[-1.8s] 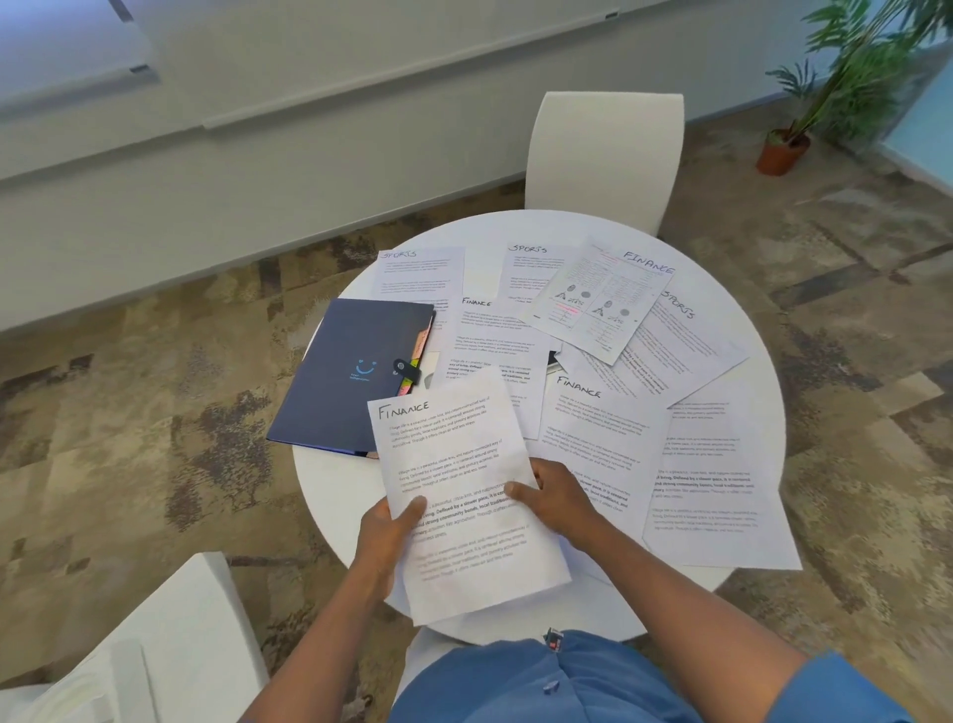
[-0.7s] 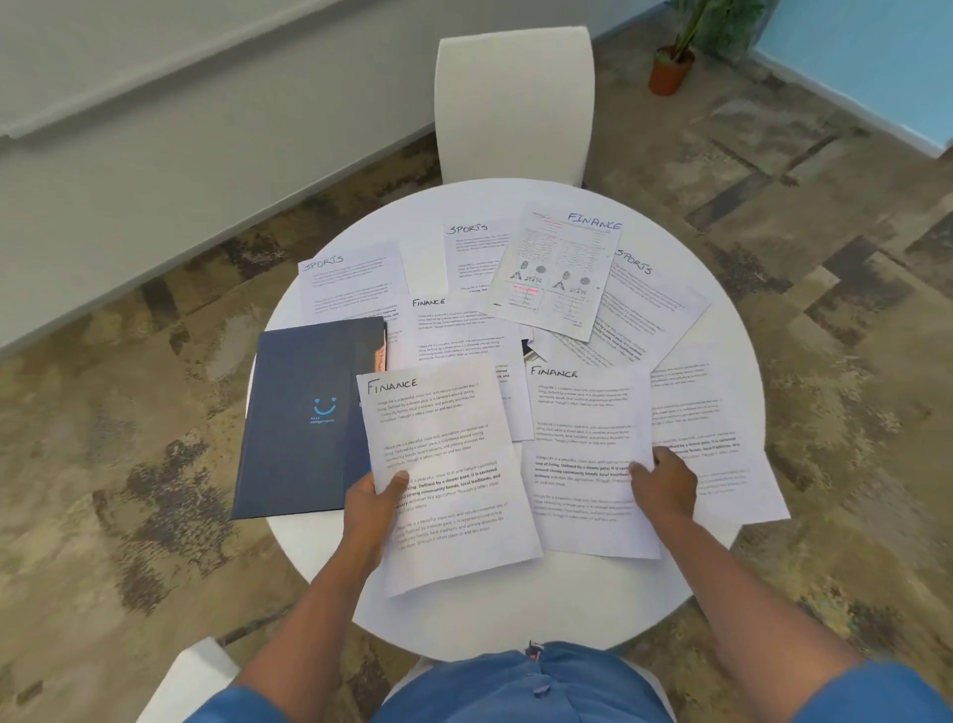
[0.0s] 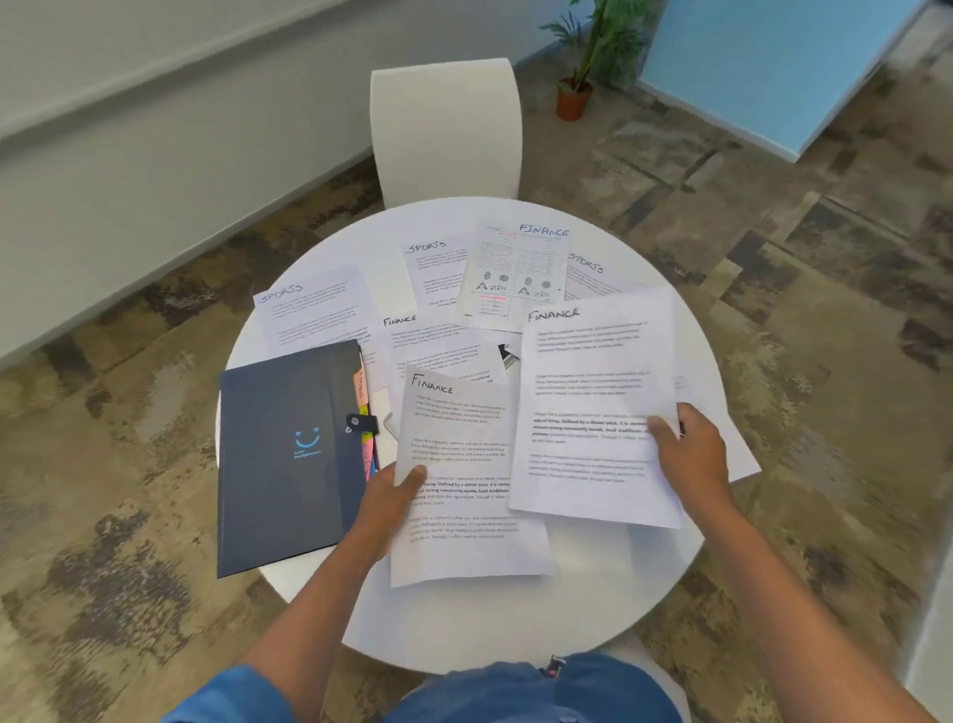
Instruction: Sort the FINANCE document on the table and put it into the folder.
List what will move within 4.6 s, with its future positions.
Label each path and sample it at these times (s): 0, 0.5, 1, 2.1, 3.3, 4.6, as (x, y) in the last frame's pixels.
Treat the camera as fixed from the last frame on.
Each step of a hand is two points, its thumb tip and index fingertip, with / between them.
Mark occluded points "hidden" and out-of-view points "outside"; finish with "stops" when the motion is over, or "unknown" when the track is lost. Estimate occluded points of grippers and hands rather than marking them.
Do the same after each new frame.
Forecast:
FINANCE text sheet: (460, 477) (393, 465) hidden hidden hidden hidden
FINANCE text sheet: (597, 410) (478, 471) (432, 469) (450, 447) (364, 490) (377, 474)
FINANCE text sheet: (442, 350) (442, 350) (442, 350) (442, 350) (452, 379) (467, 413)
left hand: (423, 467)/(429, 466) (418, 467)/(420, 463) (388, 478)/(395, 474) (405, 473)/(407, 461) (319, 504)/(320, 495) (375, 453)/(383, 446)
right hand: (656, 414)/(656, 410) (531, 465)/(542, 478) (483, 462)/(500, 435) (504, 455)/(502, 440) (493, 438)/(517, 420) (547, 455)/(540, 457)

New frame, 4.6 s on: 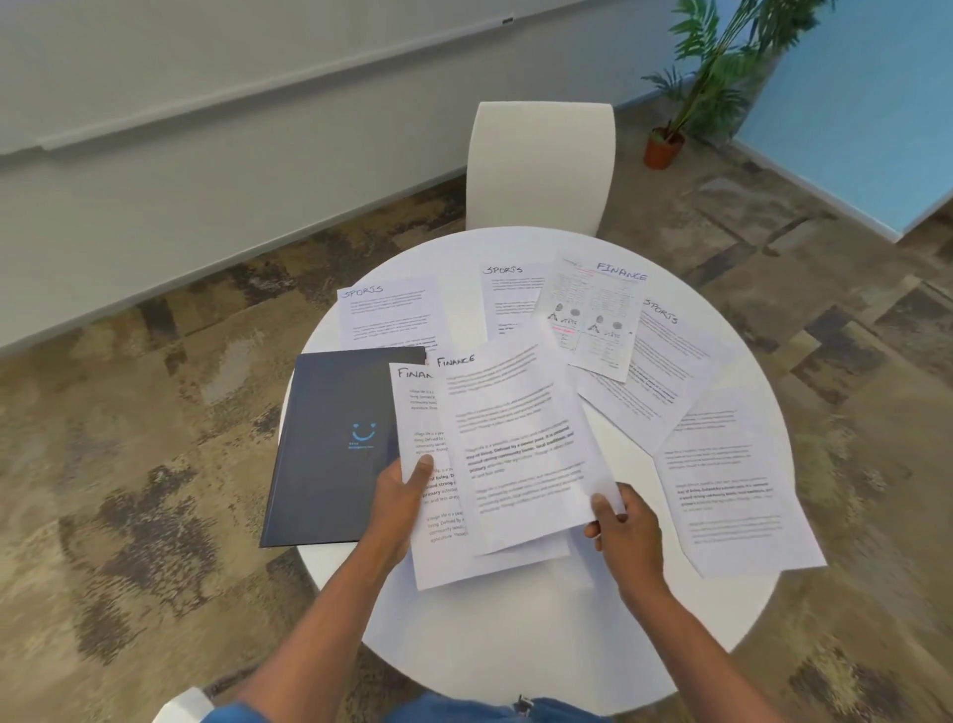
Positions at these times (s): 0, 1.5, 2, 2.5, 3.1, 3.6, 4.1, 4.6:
FINANCE text sheet: (521, 438) (509, 470) (532, 441) (559, 421) (546, 416) (555, 436) (546, 482) hidden
FINANCE sheet with diagrams: (593, 316) (593, 316) (593, 316) (593, 316) (595, 310) (657, 296) (584, 376) (533, 460)
left hand: (430, 459)/(438, 454) (455, 469)/(457, 457) (485, 471)/(483, 464) (498, 448)/(495, 447) (485, 453)/(484, 452) (488, 457)/(486, 451) (490, 453)/(488, 452) (500, 467)/(496, 457)
right hand: (599, 497)/(592, 497) (553, 484)/(563, 465) (571, 468)/(569, 459) (620, 408)/(618, 405) (634, 374)/(637, 365) (706, 383)/(707, 371) (661, 466)/(657, 458) (620, 540)/(616, 536)

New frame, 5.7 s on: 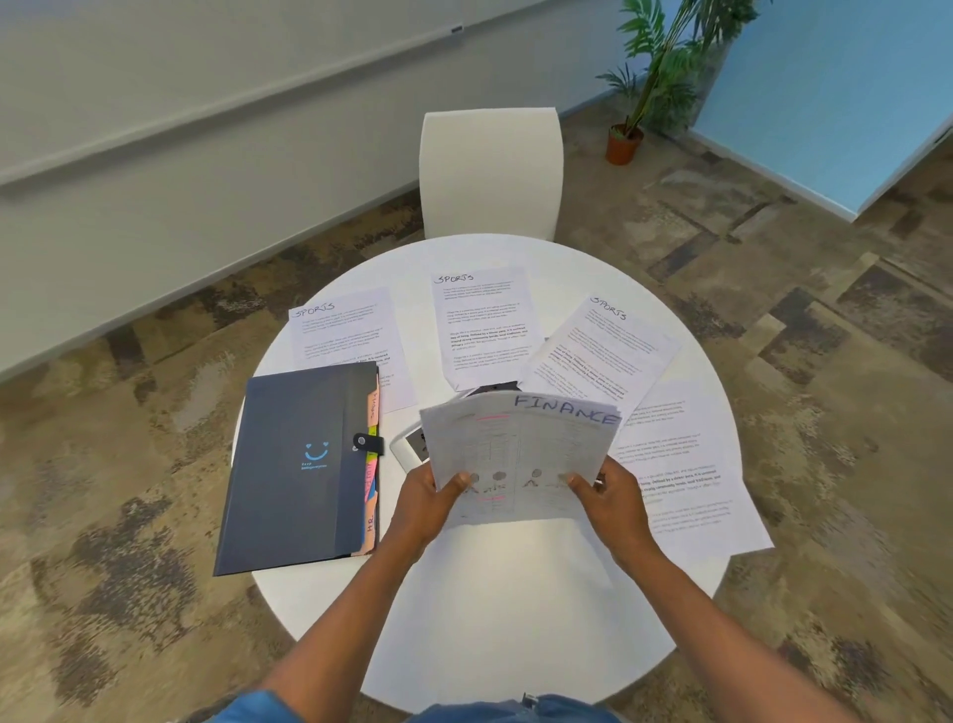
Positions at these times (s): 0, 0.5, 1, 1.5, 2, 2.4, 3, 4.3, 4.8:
FINANCE sheet with diagrams: (517, 459) (524, 453) (499, 465) (463, 492) (492, 503) (492, 499) (483, 492) (352, 463) (356, 448)
dark blue smiley folder: (301, 464) (301, 464) (301, 464) (301, 464) (301, 464) (295, 463) (289, 466) (266, 474) (294, 466)
left hand: (474, 468)/(471, 452) (465, 468)/(453, 446) (439, 474)/(445, 471) (389, 478)/(396, 490) (374, 507)/(334, 490) (349, 517)/(335, 457) (341, 529)/(312, 484) (289, 525)/(302, 469) (321, 515)/(318, 465)
right hand: (566, 475)/(572, 456) (569, 472)/(579, 474) (547, 480)/(550, 468) (528, 486)/(526, 479) (553, 498)/(552, 492) (552, 498)/(551, 493) (544, 489)/(542, 484) (418, 456)/(417, 454) (383, 450)/(384, 447)

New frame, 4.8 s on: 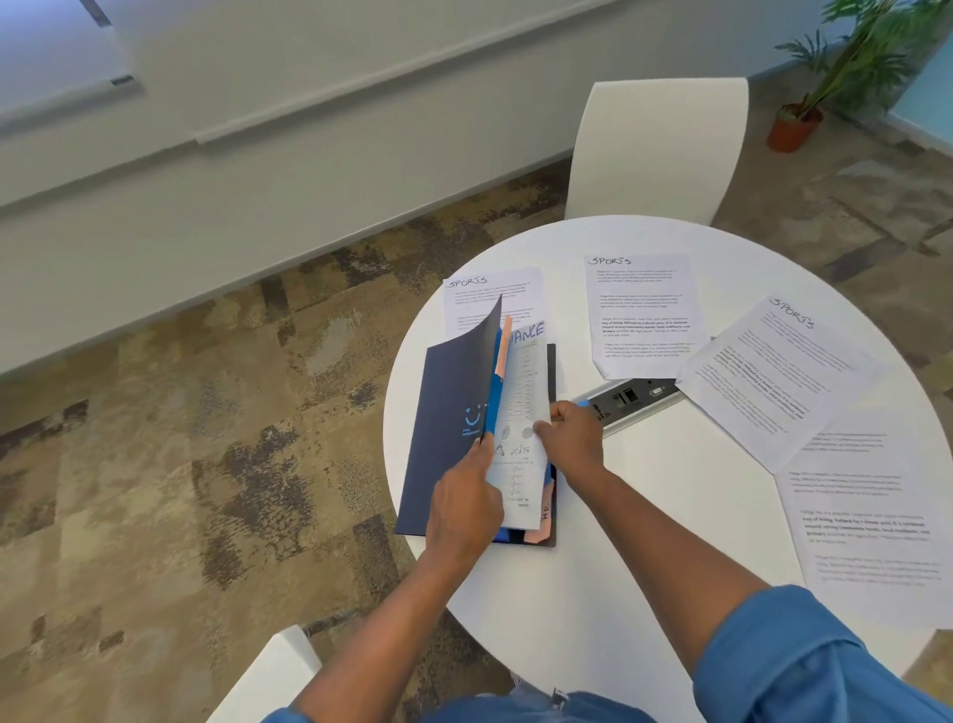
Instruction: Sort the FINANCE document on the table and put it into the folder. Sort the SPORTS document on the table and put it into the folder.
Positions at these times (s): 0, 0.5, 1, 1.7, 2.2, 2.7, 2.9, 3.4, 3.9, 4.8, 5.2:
SPORTS text sheet: (868, 520) (868, 520) (868, 520) (868, 520) (868, 520) (848, 519) (841, 516) (829, 527) (763, 558) (623, 500) (599, 480)
left hand: (484, 479)/(483, 430) (486, 482)/(479, 432) (501, 486)/(490, 432) (524, 502)/(524, 475) (609, 512)/(607, 483) (770, 526)/(755, 491) (808, 542)/(786, 498) (790, 536)/(768, 498) (731, 538)/(704, 531) (599, 538)/(600, 519) (579, 515)/(579, 491)
right hand: (540, 426)/(541, 424) (515, 422)/(516, 430) (549, 435)/(548, 429) (615, 496)/(610, 464) (773, 493)/(753, 479) (937, 529)/outside (946, 556)/outside (941, 583)/(937, 577) (867, 623)/(851, 613) (752, 481)/(758, 495) (746, 488)/(752, 468)

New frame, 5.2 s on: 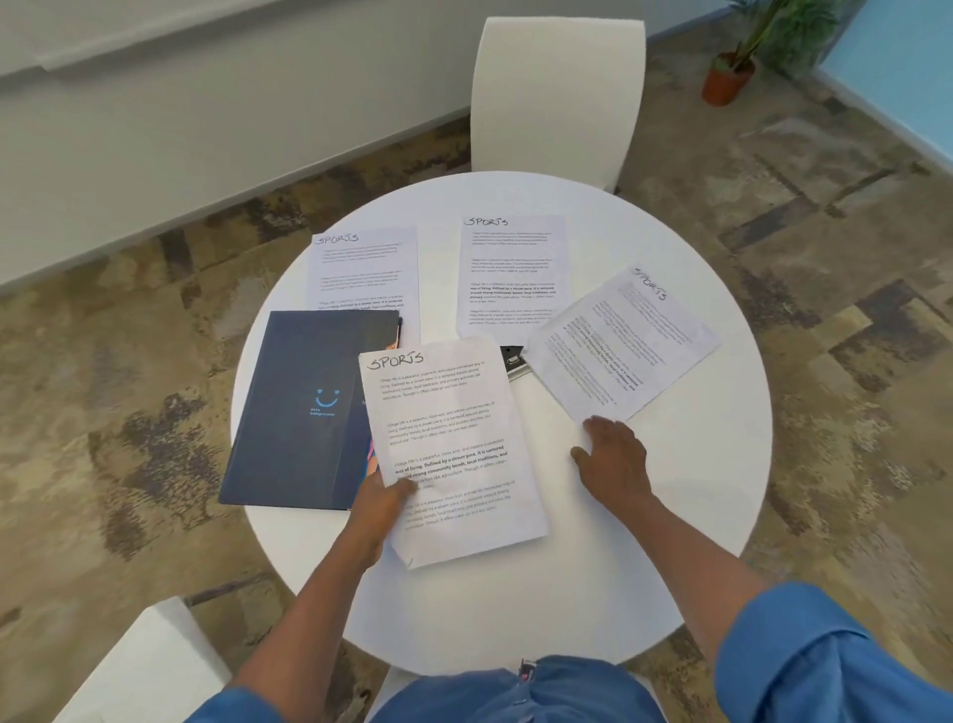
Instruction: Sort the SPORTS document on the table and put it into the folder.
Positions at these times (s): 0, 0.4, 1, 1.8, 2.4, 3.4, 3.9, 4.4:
SPORTS text sheet: (453, 449) (450, 443) (446, 456) (481, 386) (427, 355) hidden hidden hidden
SPORTS text sheet: (619, 346) (606, 394) (600, 408) (612, 316) (519, 324) (505, 330) (516, 392) (514, 417)
left hand: (410, 487)/(414, 463) (409, 479)/(416, 459) (405, 489)/(409, 467) (433, 429)/(444, 397) (467, 385)/(444, 361) (467, 393)/(461, 366) (467, 433)/(464, 418) (458, 446)/(455, 432)
right hand: (580, 454)/(591, 434) (619, 468)/(650, 458) (654, 480)/(677, 465) (657, 397)/(653, 384) (601, 401)/(600, 381) (564, 361)/(568, 332) (570, 413)/(575, 406) (581, 427)/(575, 411)

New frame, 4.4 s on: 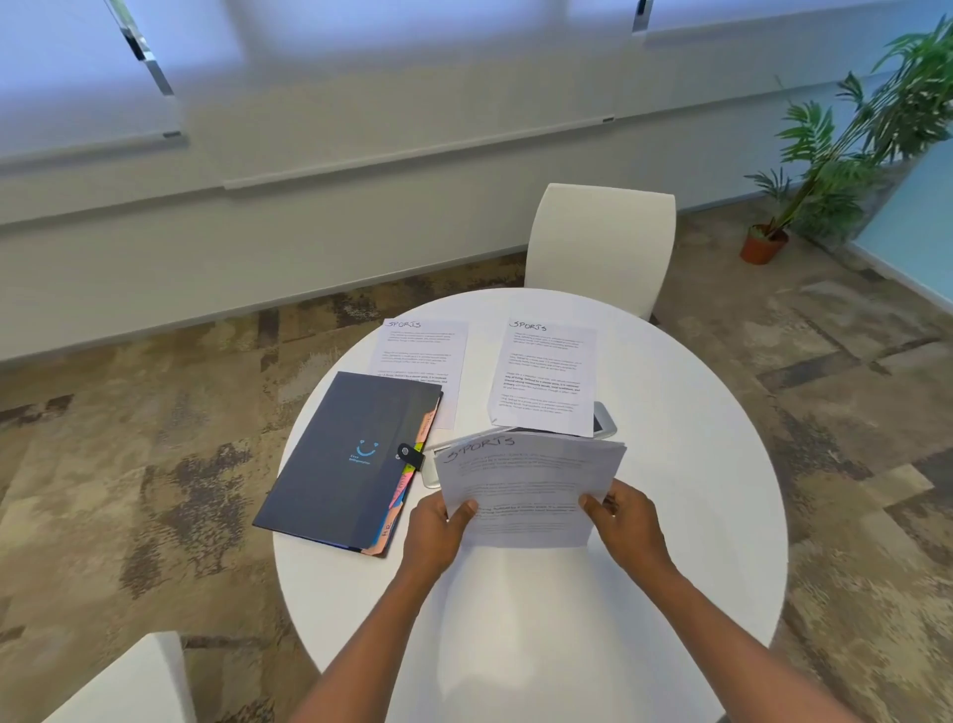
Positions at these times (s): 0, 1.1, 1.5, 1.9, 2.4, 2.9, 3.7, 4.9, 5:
SPORTS text sheet: (527, 487) (476, 412) (474, 412) (468, 418) (459, 429) (456, 449) (460, 439) hidden hidden
SPORTS text sheet: (543, 377) (545, 363) (545, 369) (546, 373) (569, 403) (611, 373) (559, 432) (534, 440) (533, 437)
left hand: (472, 497)/(472, 487) (437, 429)/(439, 430) (437, 427)/(438, 430) (427, 430)/(429, 433) (416, 443)/(420, 445) (411, 456)/(412, 464) (463, 469)/(481, 450) (485, 445)/(488, 434) (486, 445)/(492, 437)
right hand: (584, 497)/(579, 481) (579, 420)/(580, 417) (567, 396)/(600, 393) (575, 405)/(604, 397) (605, 447)/(621, 441) (654, 426)/(669, 438) (618, 466)/(616, 458) (596, 465)/(611, 441) (594, 461)/(609, 435)

